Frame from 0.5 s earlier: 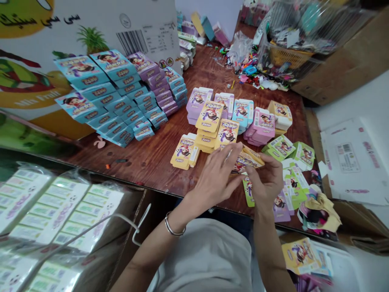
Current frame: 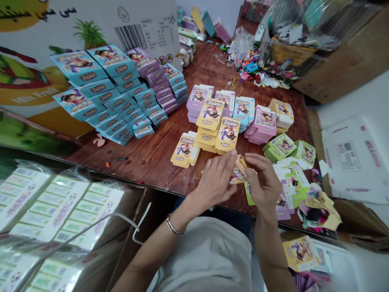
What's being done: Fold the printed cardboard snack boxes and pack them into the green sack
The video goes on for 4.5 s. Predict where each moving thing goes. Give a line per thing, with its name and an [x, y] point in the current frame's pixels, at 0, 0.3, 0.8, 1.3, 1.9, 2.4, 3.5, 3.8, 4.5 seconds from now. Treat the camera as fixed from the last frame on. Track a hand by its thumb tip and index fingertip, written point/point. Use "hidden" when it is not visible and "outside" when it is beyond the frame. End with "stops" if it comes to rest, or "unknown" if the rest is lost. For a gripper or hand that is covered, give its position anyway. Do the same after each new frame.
yellow printed snack box: [239, 170] [240, 183] [241, 185] [240, 180] [235, 120] [229, 132] stops
yellow printed snack box: [185, 149] [185, 149] [185, 149] [185, 149] [185, 149] [183, 149] [171, 161] [182, 175] [223, 194]
left hand: [234, 181]/[234, 151] [229, 197]/[239, 156] [230, 197]/[244, 159] [236, 196]/[243, 155] [188, 140]/[170, 119] [181, 150]/[175, 150] [153, 149]/[177, 143] [165, 159]/[198, 159] [217, 190]/[210, 168]
right hand: [245, 171]/[246, 160] [245, 175]/[242, 168] [248, 171]/[248, 167] [244, 183]/[248, 160] [246, 110]/[244, 112] [229, 177]/[231, 164] [240, 147]/[233, 131] [244, 165]/[240, 147] [227, 199]/[233, 184]

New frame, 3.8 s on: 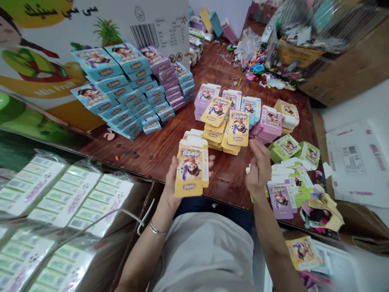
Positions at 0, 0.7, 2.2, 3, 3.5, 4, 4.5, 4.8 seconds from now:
yellow printed snack box: [191, 169] [229, 189] [224, 186] [238, 110] [236, 115] [236, 115] [241, 118] [241, 125]
left hand: [176, 152]/[205, 155] [224, 185]/[216, 164] [228, 190]/[224, 163] [208, 94]/[207, 91] unknown
right hand: [251, 161]/[248, 143] [233, 194]/[238, 180] [229, 188]/[229, 176] [253, 100]/[260, 96] [248, 113]/[257, 107] [257, 122]/[234, 129] [257, 120]/[233, 127] [255, 125]/[232, 132]

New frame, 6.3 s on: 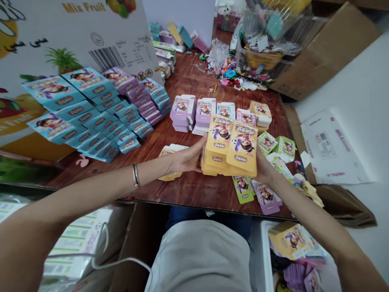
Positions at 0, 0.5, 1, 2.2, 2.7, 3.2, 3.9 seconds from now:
yellow printed snack box: [243, 146] [268, 154] [250, 161] [194, 190] [194, 190] [236, 137] [231, 152]
stack of folded yellow snack boxes: [229, 149] [250, 148] [240, 149] [203, 147] [199, 146] [193, 149] [194, 154]
left hand: [210, 133]/[223, 150] [232, 135]/[242, 149] [223, 137]/[232, 150] unknown
right hand: [253, 140]/[231, 145] [263, 146]/[251, 150] [271, 145]/[246, 150] [222, 144]/[221, 141] [203, 203]/[197, 184] [244, 144]/[247, 136] [223, 150]/[224, 138]

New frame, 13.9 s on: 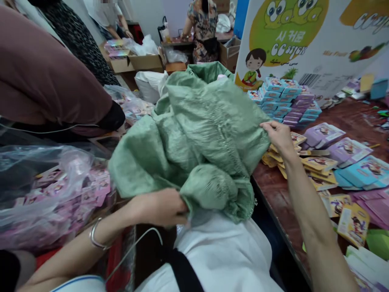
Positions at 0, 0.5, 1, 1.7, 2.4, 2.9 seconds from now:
green woven sack: [191, 146] [192, 151] [228, 152] [212, 156] [206, 152] [219, 151]
left hand: [186, 211]/[182, 206] [205, 182]/[207, 153] [199, 155]/[210, 137] [250, 123]/[249, 126] [230, 97]/[227, 103] [264, 155]/[258, 146]
right hand: [263, 126]/[257, 126] [227, 145]/[229, 132] unknown

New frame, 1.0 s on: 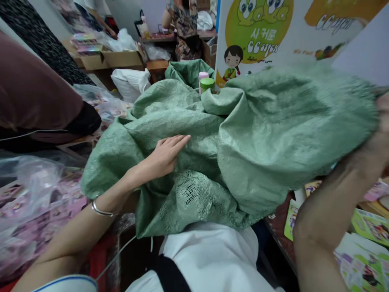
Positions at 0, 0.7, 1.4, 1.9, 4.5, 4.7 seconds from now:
green woven sack: [210, 150] [191, 155] [185, 151] [199, 150] hidden [95, 104]
left hand: [180, 155]/[190, 136] [226, 119]/[227, 122] [206, 94]/[205, 100] [238, 150]/[235, 142] unknown

